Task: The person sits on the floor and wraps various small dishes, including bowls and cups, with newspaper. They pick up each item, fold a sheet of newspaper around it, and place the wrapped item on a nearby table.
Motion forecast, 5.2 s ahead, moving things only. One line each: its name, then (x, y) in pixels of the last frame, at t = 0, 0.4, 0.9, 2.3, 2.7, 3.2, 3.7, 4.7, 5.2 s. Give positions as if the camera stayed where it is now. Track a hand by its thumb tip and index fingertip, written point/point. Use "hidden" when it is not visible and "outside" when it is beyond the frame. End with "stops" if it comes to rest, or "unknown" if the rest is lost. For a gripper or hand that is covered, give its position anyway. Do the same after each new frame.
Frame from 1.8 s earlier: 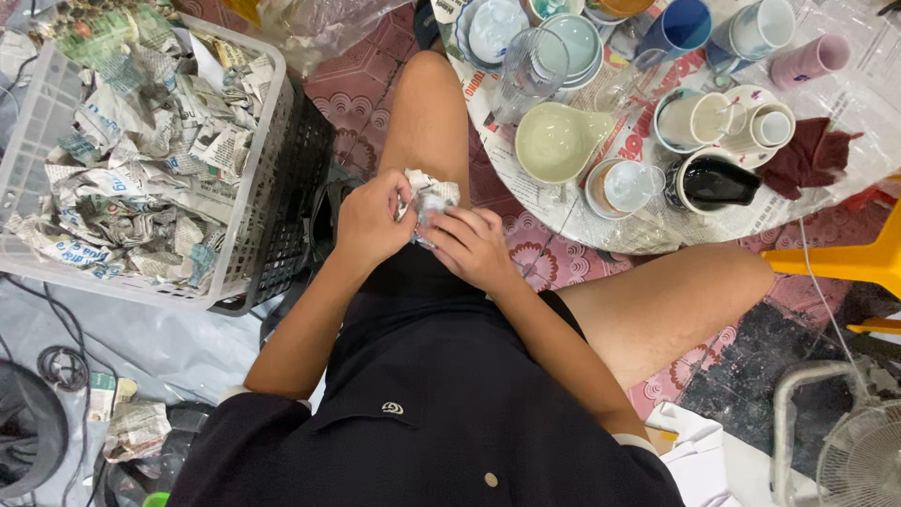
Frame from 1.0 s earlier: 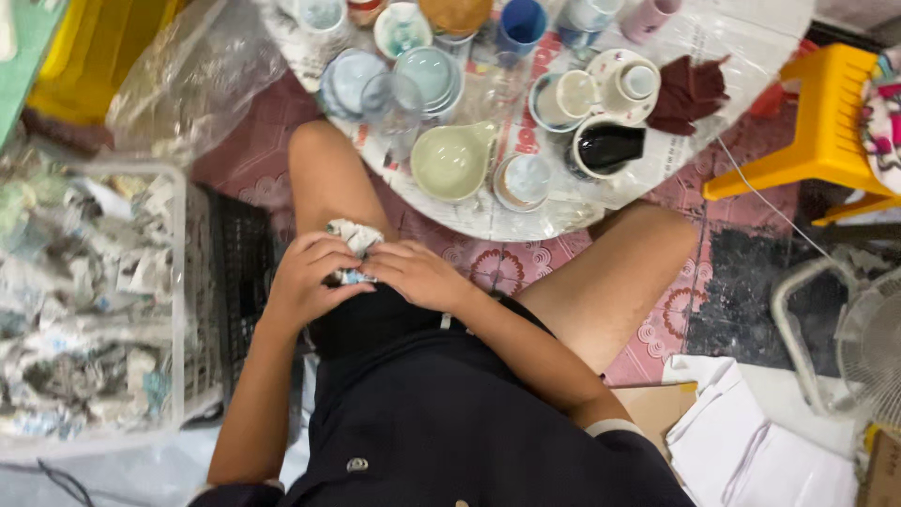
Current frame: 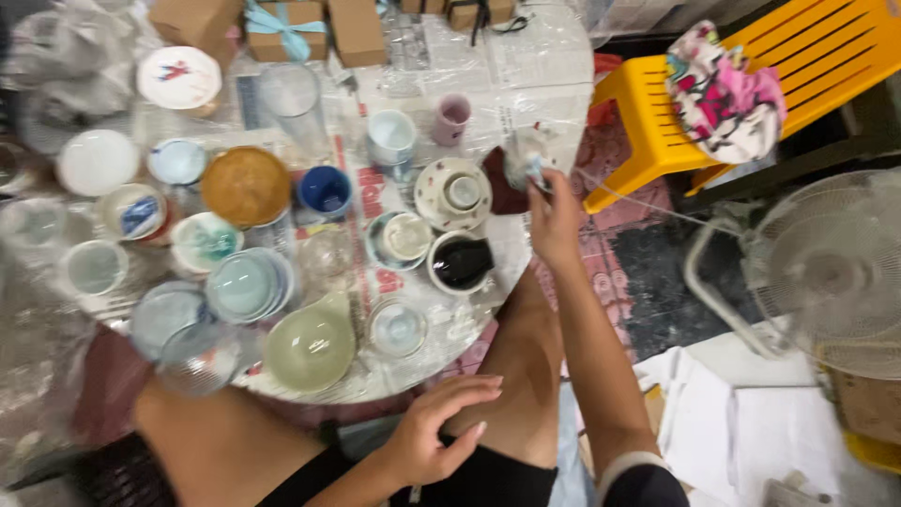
small newspaper-wrapped cup: (528, 158) (504, 93) (514, 96) stops
left hand: (477, 429)/(491, 395) (464, 386)/(471, 358) (433, 386)/(440, 344) outside outside outside outside outside outside
right hand: (533, 189)/(538, 178) (508, 127)/(500, 110) (501, 139)/(512, 100) outside outside outside outside outside outside

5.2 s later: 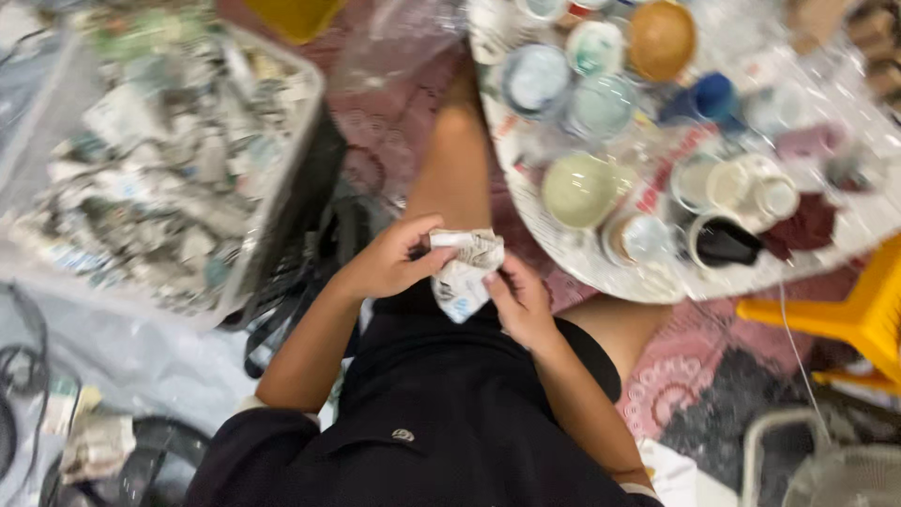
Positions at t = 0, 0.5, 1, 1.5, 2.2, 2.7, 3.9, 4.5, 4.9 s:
newspaper sheet with blue lettering: (465, 270) (573, 282) (562, 302) (581, 268) (565, 253) (516, 265) (476, 257) (505, 255) (510, 244)
left hand: (448, 255)/(449, 250) (579, 305)/(569, 279) (532, 265)/(543, 255) (573, 291)/(571, 281) (541, 306)/(533, 298) (485, 326)/(522, 342) (417, 210)/(401, 183) (511, 294)/(508, 215) (503, 287)/(520, 241)
right hand: (484, 273)/(475, 252) (567, 308)/(562, 299) (608, 311)/(593, 310) (586, 285)/(575, 268) (595, 283)/(612, 269) (527, 313)/(574, 257) (557, 251)/(551, 246) (569, 248)/(567, 244) (569, 250)/(566, 245)

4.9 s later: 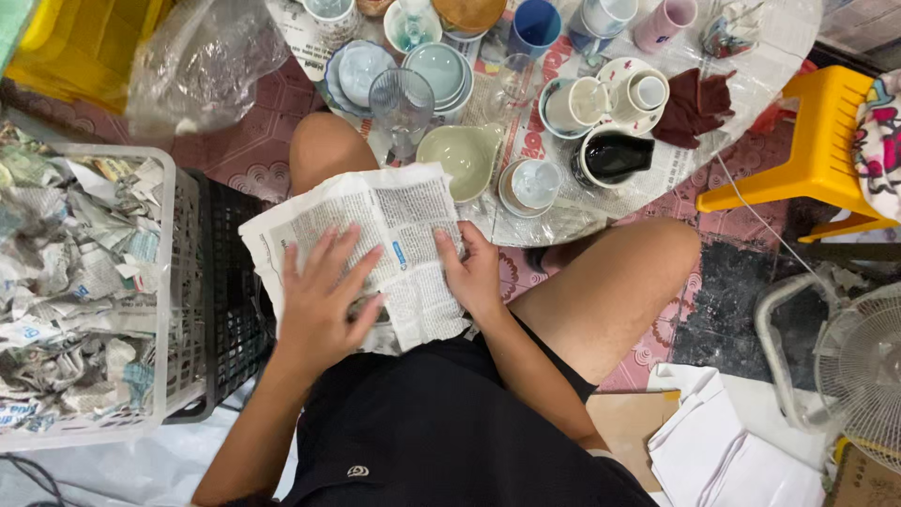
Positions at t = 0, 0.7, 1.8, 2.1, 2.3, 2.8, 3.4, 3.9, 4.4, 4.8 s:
newspaper sheet with blue lettering: (373, 253) (379, 261) (381, 253) (379, 256) (386, 265) (358, 242) (342, 259) (361, 229) (367, 247) (325, 274)
small pale blue-green bowl: (432, 75) (432, 75) (435, 76) (493, 52) (506, 147) (369, 248) (349, 251) (341, 227) hidden hidden
left hand: (372, 301)/(366, 252) (384, 270)/(370, 220) (378, 252)/(377, 231) (374, 254)/(375, 235) (383, 266)/(381, 236) (296, 256)/(267, 224) (254, 273)/(246, 268) (374, 307)/(342, 249) (369, 304)/(345, 251) (288, 272)/(285, 248)
right hand: (439, 235)/(438, 230) (472, 144)/(472, 103) (438, 117)/(431, 33) (479, 100)/(504, 8) (505, 204)/(492, 102) (363, 288)/(356, 210) (350, 295)/(343, 207) (372, 259)/(359, 189) (387, 237)/(380, 209) (360, 303)/(341, 275)

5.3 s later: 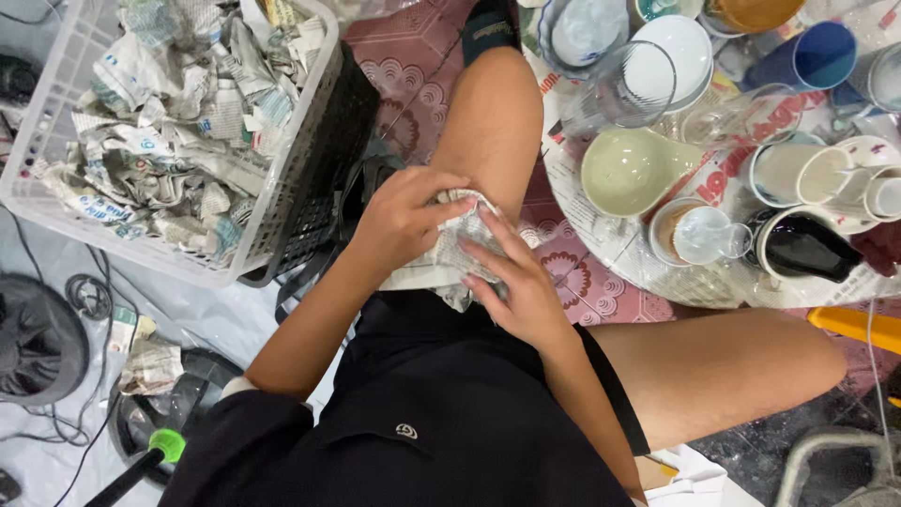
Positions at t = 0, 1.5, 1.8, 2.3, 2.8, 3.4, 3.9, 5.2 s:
newspaper sheet with blue lettering: (450, 246) (420, 225) (429, 226) (457, 214) (482, 221) (756, 309) outside outside
left hand: (441, 214)/(471, 198) (410, 296)/(429, 266) (434, 272)/(452, 221) (450, 254)/(449, 233) (443, 237)/(456, 223) (677, 318)/(705, 281) outside (836, 274)/(864, 273)
right hand: (465, 279)/(462, 243) (458, 264)/(447, 233) (450, 275)/(482, 231) (463, 249)/(463, 233) (487, 254)/(476, 230) (717, 301)/(722, 281) outside outside

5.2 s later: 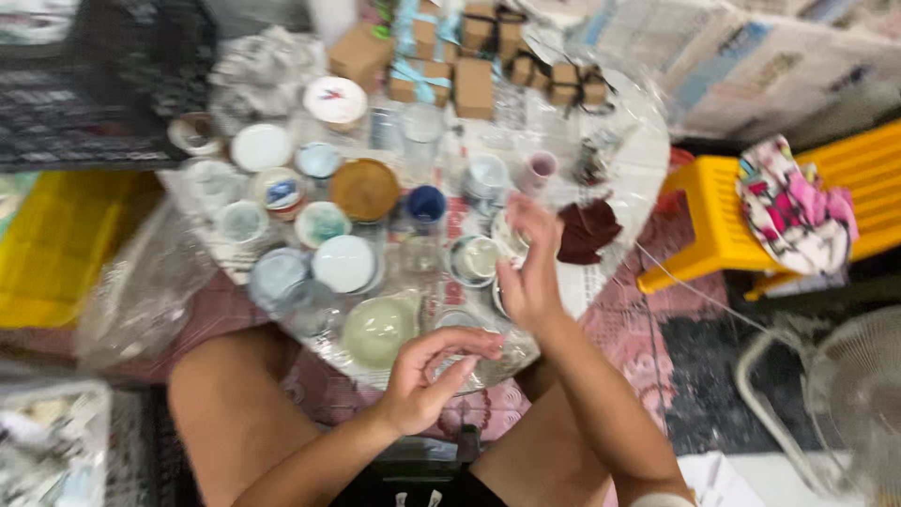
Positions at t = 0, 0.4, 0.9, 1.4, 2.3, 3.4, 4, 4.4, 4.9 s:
newspaper sheet with color photos: hidden hidden hidden hidden hidden outside (369, 462) (387, 440) (389, 441)
left hand: (469, 361)/(488, 345) outside/(248, 485) outside outside outside outside (356, 506)/(339, 449) (386, 457)/(390, 422) (361, 451)/(364, 430)
right hand: (496, 255)/(514, 212) outside/(201, 493) outside outside outside outside (389, 447)/(390, 447) (396, 438)/(390, 428) (402, 441)/(390, 437)

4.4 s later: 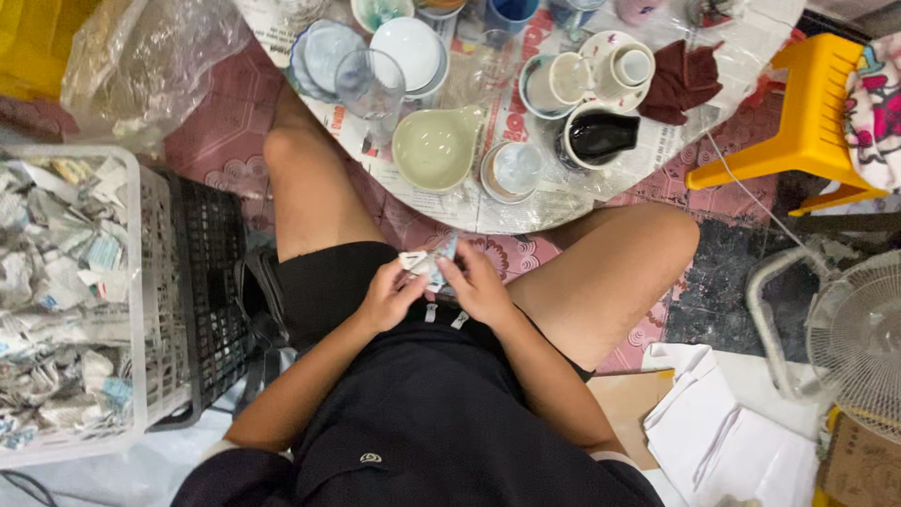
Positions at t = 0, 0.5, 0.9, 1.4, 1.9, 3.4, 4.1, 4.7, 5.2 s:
newspaper sheet with color photos: (431, 265) (435, 265) (424, 259) (429, 247) (427, 235) (423, 251) (422, 232) (440, 268) (383, 253)
left hand: (427, 281)/(434, 250) (407, 266)/(412, 248) (406, 255)/(415, 251) (411, 249)/(412, 246) (395, 246)/(399, 240) (401, 244)/(401, 245) (435, 272)/(418, 225) (420, 264)/(422, 244) (268, 250)/(262, 232)
right hand: (442, 263)/(437, 253) (446, 268)/(434, 263) (440, 267)/(431, 262) (424, 280)/(466, 218) (451, 250)/(456, 224) (424, 268)/(461, 259) (437, 260)/(431, 248) (449, 260)/(451, 260) (482, 206)/(477, 213)

